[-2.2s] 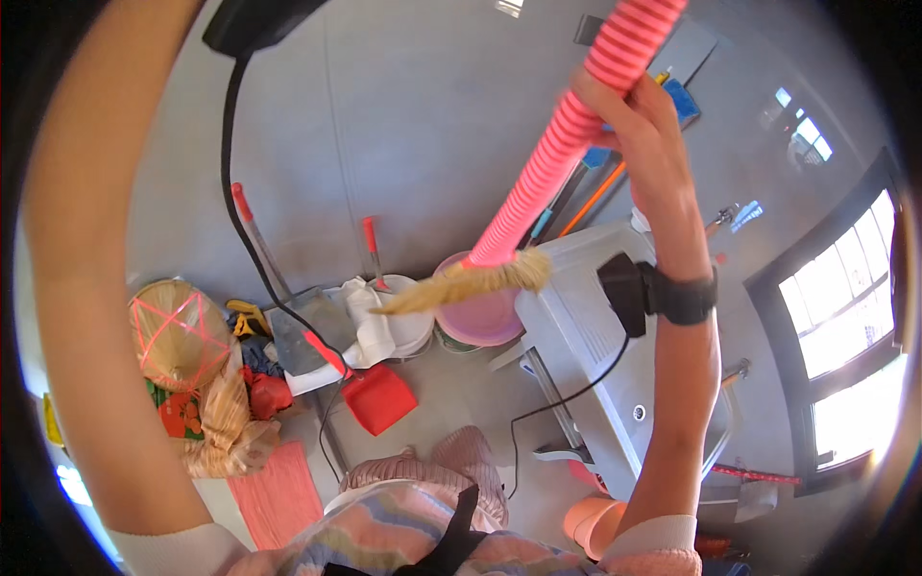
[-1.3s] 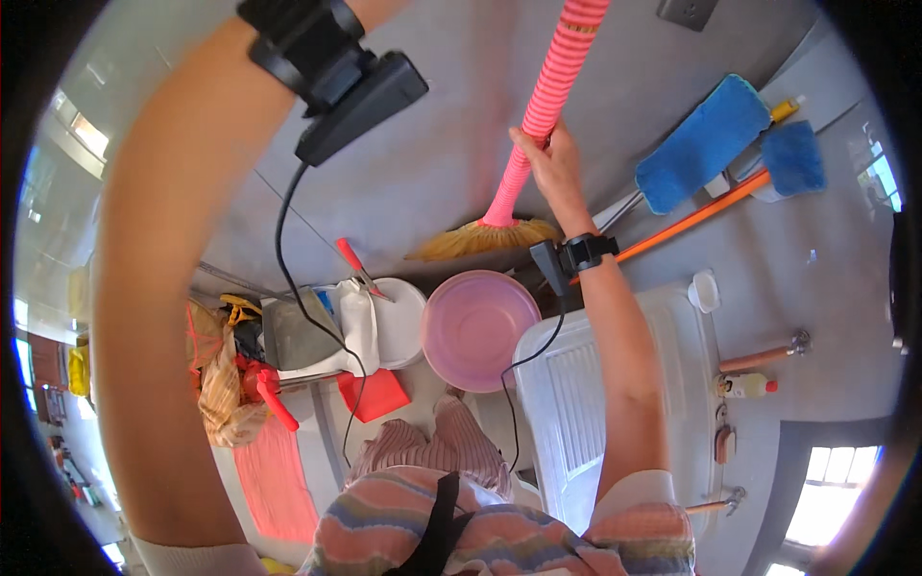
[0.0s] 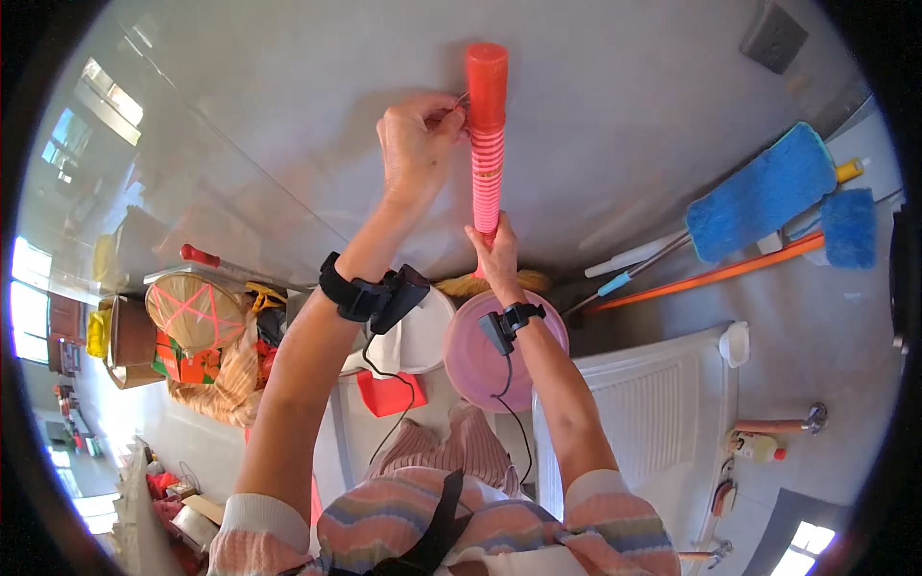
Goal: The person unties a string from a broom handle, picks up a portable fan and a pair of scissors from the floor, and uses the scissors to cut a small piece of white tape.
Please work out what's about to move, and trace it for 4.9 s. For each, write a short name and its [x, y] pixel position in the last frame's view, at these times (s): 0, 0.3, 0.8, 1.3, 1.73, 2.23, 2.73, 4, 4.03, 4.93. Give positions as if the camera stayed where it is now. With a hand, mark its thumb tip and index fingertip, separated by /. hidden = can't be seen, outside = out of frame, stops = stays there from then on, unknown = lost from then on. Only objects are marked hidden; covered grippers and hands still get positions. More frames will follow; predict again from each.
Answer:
straw broom with pink striped handle: [487, 190] [490, 187] [489, 182] [492, 194] [506, 198] [501, 192] [501, 192] [498, 198] [499, 199] [502, 188]
left hand: [456, 113]/[457, 108] [457, 116]/[454, 111] [456, 112]/[456, 108] [434, 166]/[437, 146] [335, 422]/[328, 413] [363, 514]/[361, 511] [360, 475]/[360, 462] [462, 139]/[473, 146] [462, 137]/[474, 146] [470, 128]/[470, 123]
right hand: [471, 229]/[486, 214] [472, 231]/[487, 216] [473, 232]/[488, 217] [473, 232]/[489, 219] [487, 232]/[512, 214] [454, 410]/[463, 394] [497, 251]/[528, 217] [479, 198]/[505, 187] stops

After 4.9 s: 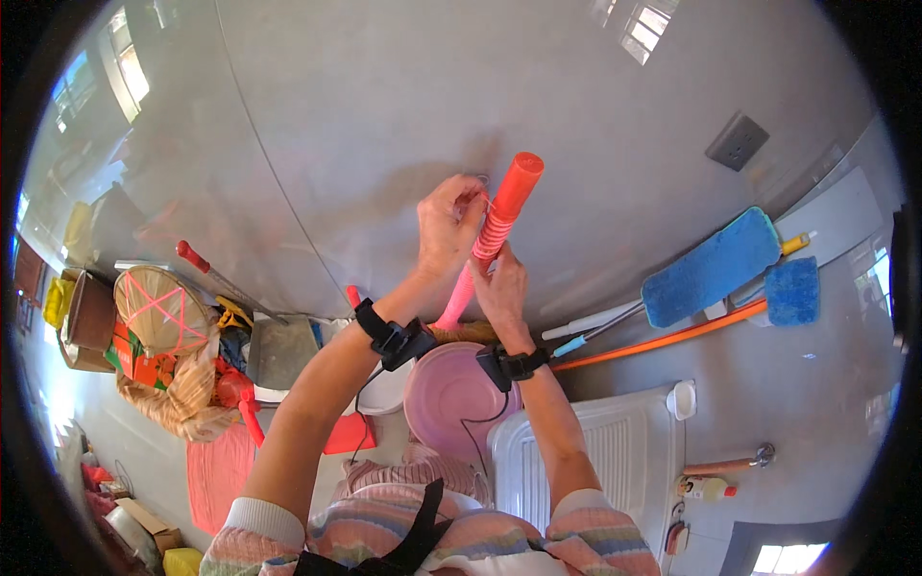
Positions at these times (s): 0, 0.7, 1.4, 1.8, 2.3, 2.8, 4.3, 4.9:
straw broom with pink striped handle: [484, 251] [485, 243] [485, 247] [485, 250] [487, 250] [493, 247] [481, 249] [505, 260]
left hand: [476, 197]/[477, 193] [477, 189]/[478, 181] [472, 194]/[474, 183] [473, 195]/[468, 184] [474, 194]/[478, 187] [469, 195]/[473, 189] [464, 216]/[457, 202] [329, 499]/[323, 495]
right hand: [468, 256]/[489, 252] [467, 251]/[490, 246] [469, 252]/[490, 249] [470, 252]/[491, 250] [472, 252]/[492, 250] [472, 251]/[492, 245] [462, 250]/[485, 246] [427, 389]/[439, 373]

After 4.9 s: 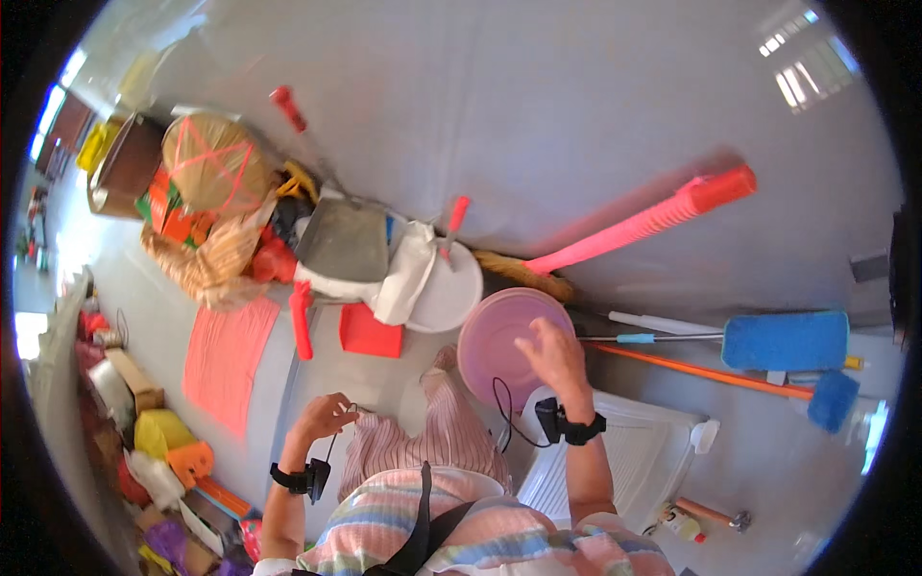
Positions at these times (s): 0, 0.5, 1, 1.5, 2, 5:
left hand: [357, 420]/[349, 413] [318, 513]/[324, 514] [302, 515]/[309, 514] [228, 482]/[236, 481] [186, 458]/[193, 458] unknown
right hand: [519, 343]/[534, 329] [360, 458]/[361, 440] [118, 534]/[114, 530] unknown

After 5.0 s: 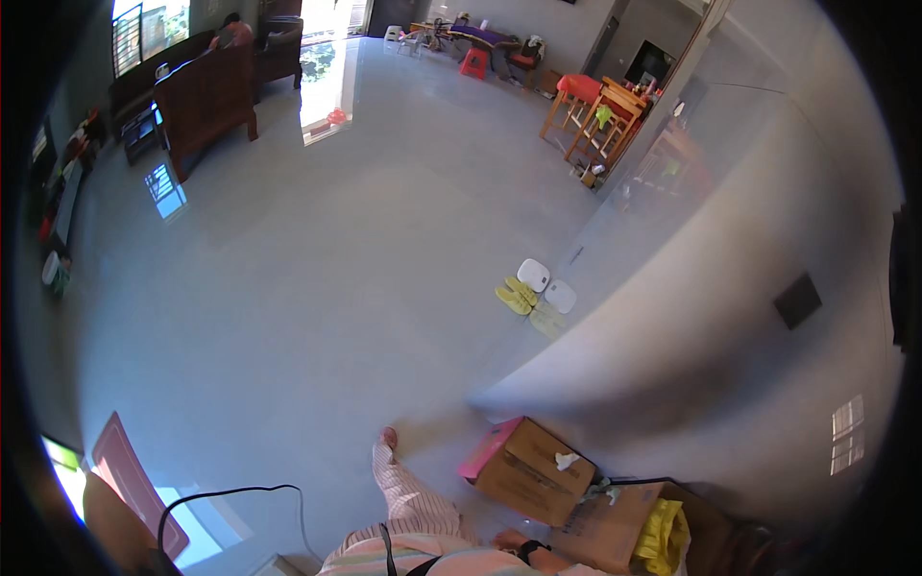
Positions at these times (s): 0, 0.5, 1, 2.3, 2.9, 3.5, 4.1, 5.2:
right hand: [489, 536]/[491, 538] [462, 360]/[464, 366] [441, 336]/[439, 342] [511, 101]/[507, 105] [528, 87]/[524, 92] [533, 80]/[532, 84] [513, 81]/[514, 83] [484, 72]/[486, 73]

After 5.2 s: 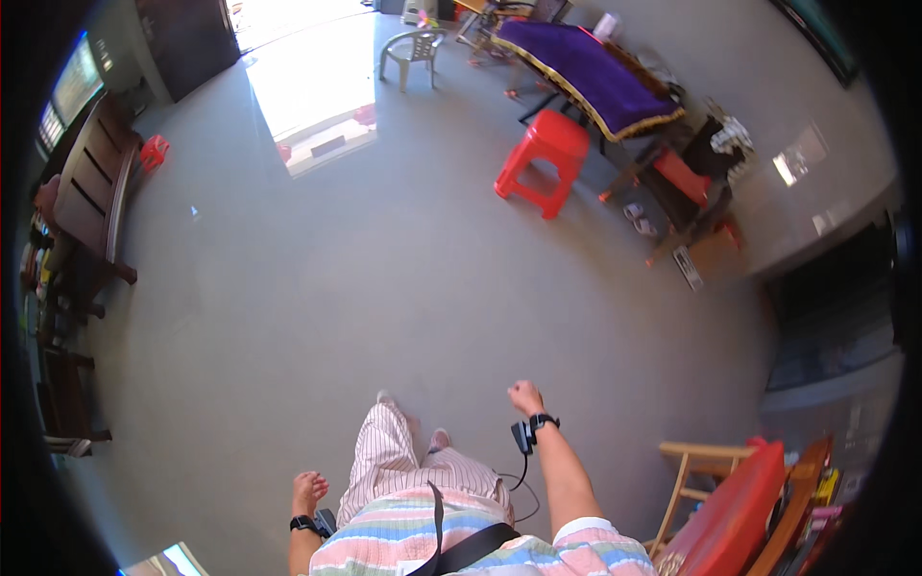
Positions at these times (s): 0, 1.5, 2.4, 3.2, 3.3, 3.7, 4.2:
left hand: [314, 475]/[317, 476] [264, 157]/[265, 159] [284, 84]/[285, 88] [309, 39]/[307, 43] [306, 42]/[304, 46] [342, 26]/[340, 29] [361, 20]/[360, 24]
right hand: [508, 391]/[512, 394] [404, 108]/[405, 112] [401, 43]/[401, 45] [392, 47]/[391, 50] [394, 47]/[393, 50] [420, 37]/[420, 40] [443, 33]/[442, 36]

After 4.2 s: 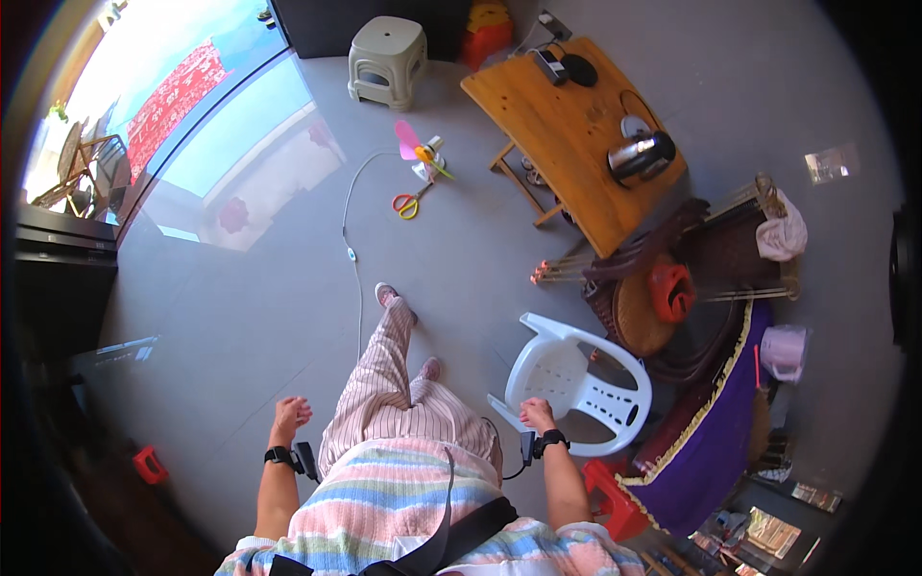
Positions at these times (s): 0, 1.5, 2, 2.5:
scissors with red and yellow handles: [411, 202] [411, 202] [414, 214] [446, 232]
left hand: [301, 400]/[305, 402] [395, 165]/[390, 170] [422, 145]/[412, 155] [429, 150]/[413, 164]
right hand: [522, 404]/[520, 406] [417, 218]/[423, 220] [416, 220]/[414, 227] [446, 246]/[450, 251]

